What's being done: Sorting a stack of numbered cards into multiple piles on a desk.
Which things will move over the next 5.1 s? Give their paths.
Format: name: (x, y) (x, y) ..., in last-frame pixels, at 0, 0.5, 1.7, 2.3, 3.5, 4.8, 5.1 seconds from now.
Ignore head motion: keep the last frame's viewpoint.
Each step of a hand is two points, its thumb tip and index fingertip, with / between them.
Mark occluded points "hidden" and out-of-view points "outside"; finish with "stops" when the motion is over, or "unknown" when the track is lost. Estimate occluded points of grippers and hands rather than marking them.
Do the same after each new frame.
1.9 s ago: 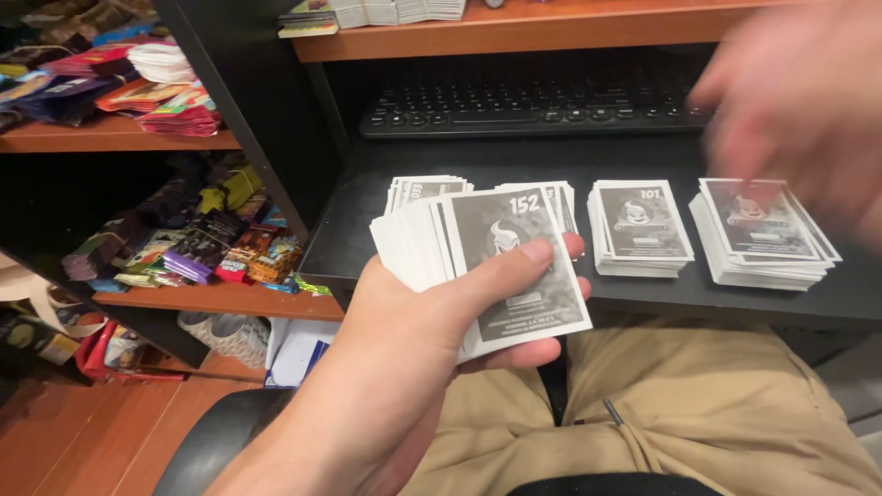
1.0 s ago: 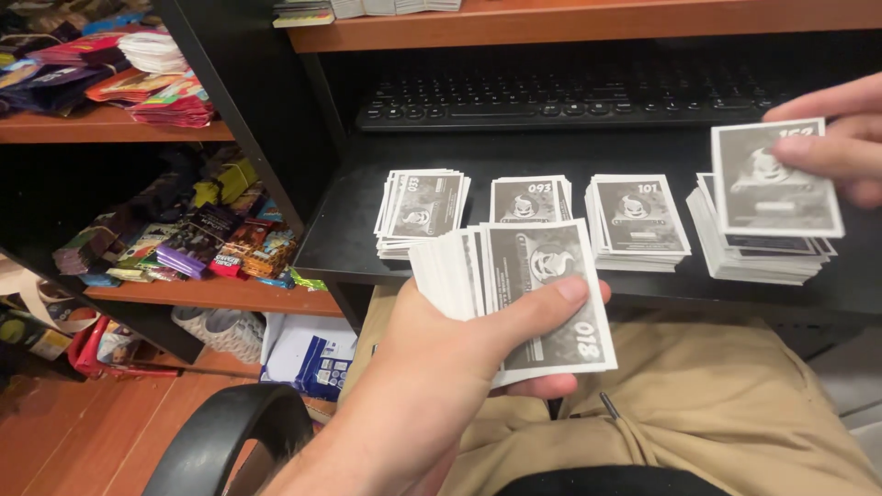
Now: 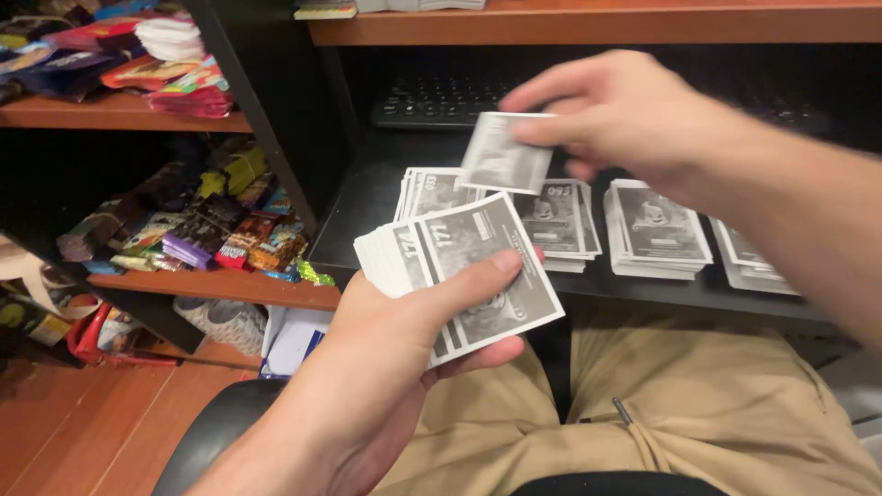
stack of numbered cards: (455, 276) (473, 276) (492, 296) (500, 277) (529, 285) (439, 179) (384, 163)
card numbered 018: (507, 152) (429, 189) (429, 189) (429, 189) (429, 189) hidden hidden
card numbered 171: (489, 273) (515, 267) (753, 232) hidden hidden hidden hidden
card numbered 070: hidden hidden (605, 158) (551, 193) stops
card numbered 174: hidden hidden (526, 293) (581, 280) (778, 232) stops
card numbered 132: hidden hidden hidden hidden (672, 178) (621, 231) (621, 231)
card numbered 014: hidden hidden hidden hidden (562, 273) (535, 199) (434, 192)
left hand: (514, 256)/(515, 213) (527, 264)/(519, 214) (556, 279)/(557, 241) (568, 271)/(565, 235) (599, 273)/(597, 247) (516, 204)/(500, 194) (429, 195)/(383, 154)
right hand: (511, 132)/(504, 117) (469, 181)/(508, 212) (602, 145)/(607, 136) (581, 236)/(598, 246) (677, 165)/(675, 140) (610, 186)/(623, 233) (620, 184)/(615, 222)

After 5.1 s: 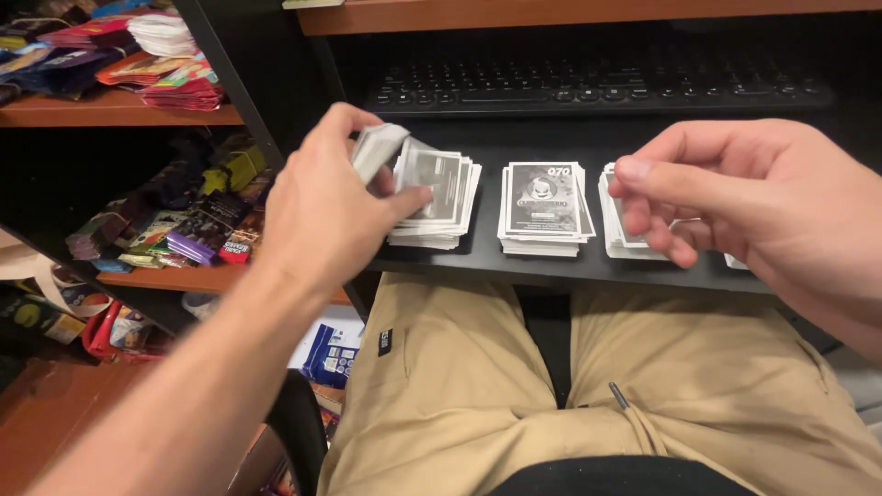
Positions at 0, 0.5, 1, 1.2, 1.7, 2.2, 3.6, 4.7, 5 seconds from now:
stack of numbered cards: (379, 154) (494, 257) (503, 257) (494, 259) (492, 258) (467, 240) (458, 250) (523, 255) (518, 259)
card numbered in the 150s: hidden (522, 240) (633, 190) (795, 136) hidden hidden (790, 175) hidden hidden
card numbered 001: hidden hidden (533, 251) (526, 255) (583, 220) (631, 222) (427, 176) stops
card numbered 158: hidden hidden hidden (454, 229) (497, 224) (473, 240) (500, 244) hidden hidden
card numbered 107: hidden hidden hidden hidden hidden hidden hidden (544, 255) (640, 222)
left hand: (425, 186)/(378, 146) (533, 233)/(572, 230) (551, 240)/(570, 209) (548, 249)/(547, 214) (568, 227)/(572, 198) (541, 199)/(544, 197) (514, 230)/(526, 199) (596, 254)/(582, 217) (568, 248)/(569, 217)
right hand: (620, 170)/(615, 209) (606, 184)/(605, 207) (654, 171)/(668, 184) (802, 126)/(804, 96) (647, 215)/(636, 210) (640, 207)/(615, 181) (586, 226)/(553, 220) (676, 161)/(666, 166) (656, 202)/(684, 220)

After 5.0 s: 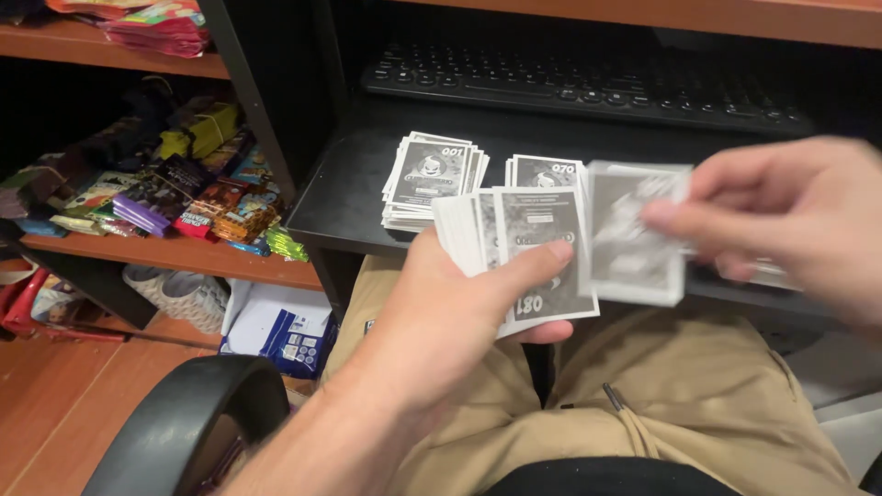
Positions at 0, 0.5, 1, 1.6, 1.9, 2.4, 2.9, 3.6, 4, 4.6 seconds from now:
stack of numbered cards: (515, 259) (503, 253) (470, 241) (464, 244) (489, 240) (470, 238) (537, 250) (518, 238) (490, 241) (501, 241)
card numbered 081: (544, 255) (574, 235) (622, 148) (567, 159) (539, 165) (539, 165) (539, 165) (539, 165) (539, 165) hidden
card numbered 135: hidden (503, 221) (497, 233) (549, 216) (643, 191) (645, 200) (645, 200) hidden hidden hidden
card numbered 190: hidden hidden (436, 265) (472, 243) (521, 229) (695, 91) (759, 220) (759, 220) (759, 220) hidden
card numbered 138: hidden hidden hidden hidden hidden (502, 233) (612, 239) (612, 180) (612, 180) hidden
card numbered 085: hidden hidden hidden hidden hidden hidden hidden (569, 227) (678, 96) (531, 161)
card numbered 172: hidden hidden hidden hidden hidden hidden hidden (500, 206) (519, 240) (559, 240)
card numbered 110: hidden hidden hidden hidden hidden hidden hidden hidden (460, 217) (486, 212)
left hand: (571, 251)/(567, 221) (565, 231)/(562, 206) (508, 218)/(514, 188) (525, 225)/(528, 194) (540, 230)/(548, 202) (522, 226)/(518, 196) (604, 243)/(595, 212) (593, 215)/(581, 198) (548, 228)/(541, 205) (580, 240)/(572, 205)
right hand: (646, 213)/(671, 234) (617, 223)/(624, 223) (626, 140)/(636, 128) (568, 177)/(577, 194) (648, 166)/(670, 115) (698, 115)/(706, 110) unknown

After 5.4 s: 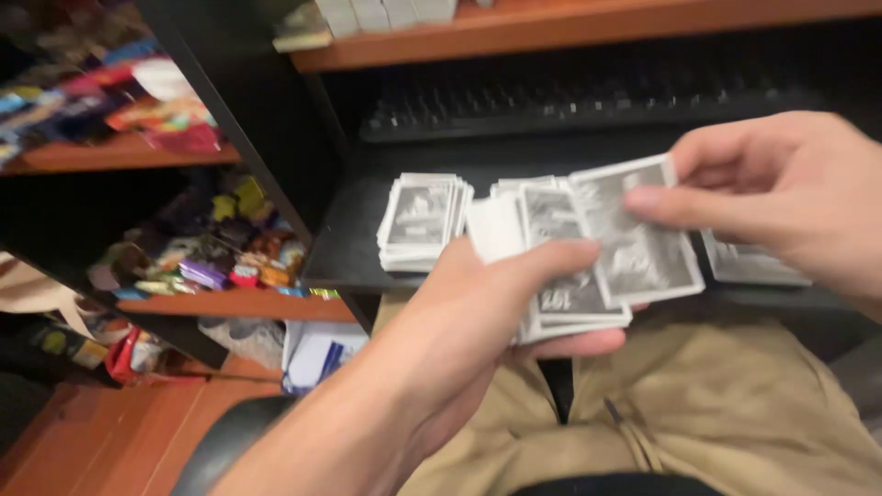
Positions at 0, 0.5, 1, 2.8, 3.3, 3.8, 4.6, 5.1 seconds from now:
stack of numbered cards: (549, 262) (499, 257) (511, 255) (515, 275) (530, 280) (518, 283) (461, 301) (461, 283)
card numbered 172: (637, 268) (730, 250) (730, 250) hidden hidden hidden hidden hidden
card numbered 193: (562, 262) (516, 245) (832, 142) (729, 234) (729, 234) (729, 234) (729, 234) hidden
card numbered 113: hidden (523, 277) (535, 254) (592, 240) stops
card numbered 063: hidden hidden hidden (542, 262) (552, 268) (563, 269) (587, 176) (507, 199)
card numbered 154: hidden hidden hidden (465, 263) (474, 259) (484, 270) (464, 303) (515, 277)
left hand: (605, 251)/(619, 212) (548, 217)/(562, 203) (556, 240)/(554, 222) (572, 257)/(569, 226) (583, 263)/(576, 230) (571, 261)/(572, 228) (501, 282)/(511, 244) (518, 267)/(521, 230)
right hand: (628, 202)/(642, 210) (610, 168)/(629, 191) (834, 120)/(815, 82) unknown

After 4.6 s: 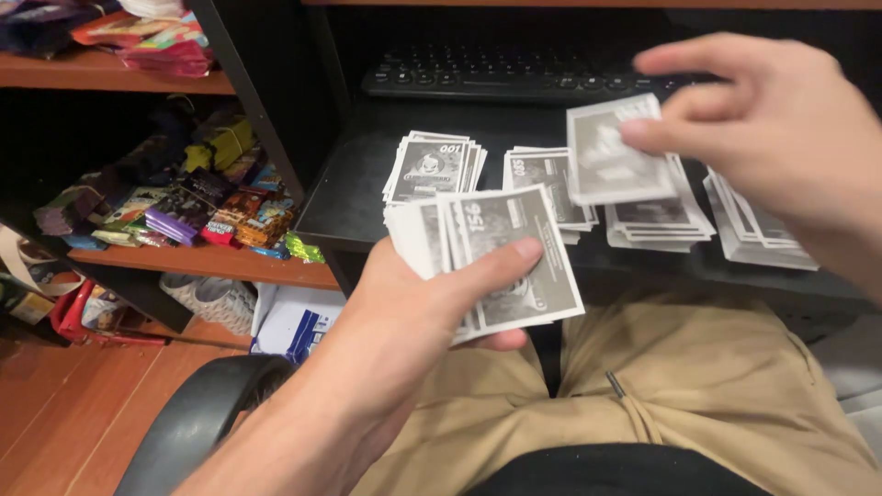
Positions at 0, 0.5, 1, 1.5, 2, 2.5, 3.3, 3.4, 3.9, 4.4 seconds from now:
stack of numbered cards: (485, 266) (487, 246) (549, 253) (482, 243) (460, 244) (441, 226) (410, 218) (414, 222) (380, 232) (447, 241)
card numbered 063: (620, 149) (540, 163) (540, 163) hidden hidden hidden hidden hidden hidden hidden
card numbered 154: (513, 258) (558, 238) (781, 218) (781, 218) (781, 218) hidden hidden hidden hidden hidden
card numbered 088: hidden (479, 221) (612, 244) (551, 149) (552, 197) hidden hidden hidden hidden hidden
card numbered 070: hidden hidden hidden (535, 229) (563, 124) hidden hidden hidden hidden hidden
card numbered 091: hidden hidden hidden (472, 263) (492, 240) (532, 132) (536, 153) (537, 155) (539, 169) (539, 169)
card numbered 041: hidden hidden hidden hidden hidden (457, 224) (465, 187) (498, 129) (435, 141) (431, 161)
card numbered 136: hidden hidden hidden hidden hidden hidden (419, 241) (433, 222) (418, 213) (592, 121)
left hand: (537, 246)/(540, 211) (558, 230)/(552, 196) (605, 243)/(604, 214) (536, 224)/(545, 189) (515, 222)/(520, 194) (498, 192)/(505, 175) (473, 190)/(475, 168) (458, 190)/(467, 174) (409, 203)/(422, 177) (486, 209)/(496, 182)
right hand: (618, 135)/(628, 83) (566, 167)/(581, 192) unknown

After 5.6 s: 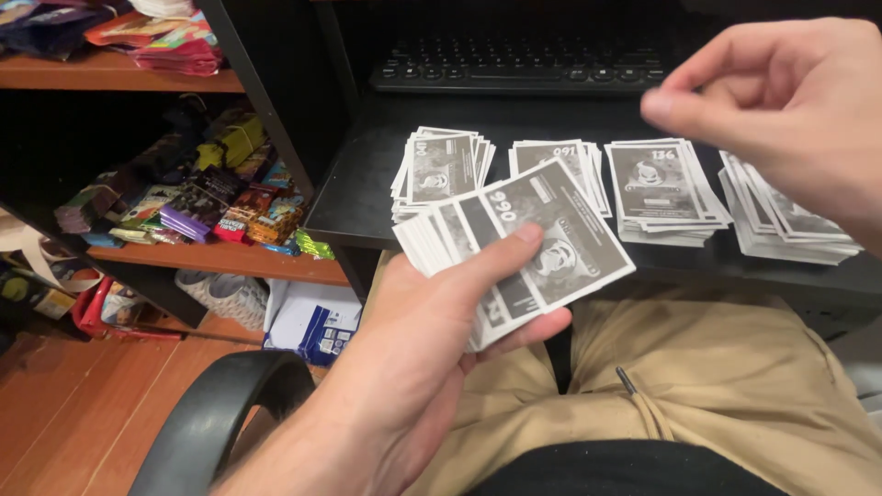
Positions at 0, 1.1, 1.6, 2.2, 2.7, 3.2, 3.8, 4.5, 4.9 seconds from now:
stack of numbered cards: (493, 262) (465, 249) (408, 235) (365, 224) (425, 228) (463, 234) (458, 219) (491, 239) (457, 219)
card numbered 066: (558, 234) (556, 171) hidden hidden hidden hidden hidden hidden hidden
card numbered 009: hidden (526, 229) (545, 144) (489, 145) (433, 147) stops
card numbered 072: hidden (472, 274) (446, 235) (429, 195) (571, 151) (538, 161) (538, 161) (538, 161) hidden
gray numbered card: hidden hidden hidden hidden (464, 214) (599, 175) (696, 188) (811, 204) hidden
card numbered 111: hidden hidden hidden hidden hidden (494, 230) (548, 195) (662, 163) hidden
card numbered 047: hidden hidden hidden hidden hidden hidden (472, 212) (542, 214) (539, 164)
left hand: (537, 233)/(542, 207) (501, 210)/(516, 185) (459, 208)/(458, 184) (422, 178)/(420, 166) (475, 203)/(471, 178) (513, 221)/(518, 184) (528, 195)/(527, 171) (530, 217)/(534, 182) (514, 196)/(522, 176)
right hand: (629, 128)/(637, 129) (581, 130)/(581, 156) (543, 130)/(540, 110) (431, 140)/(457, 167) (573, 135)/(571, 111) (575, 155)/(585, 158) (579, 176)/(573, 186) (656, 144)/(649, 117) (561, 211)/(587, 213)

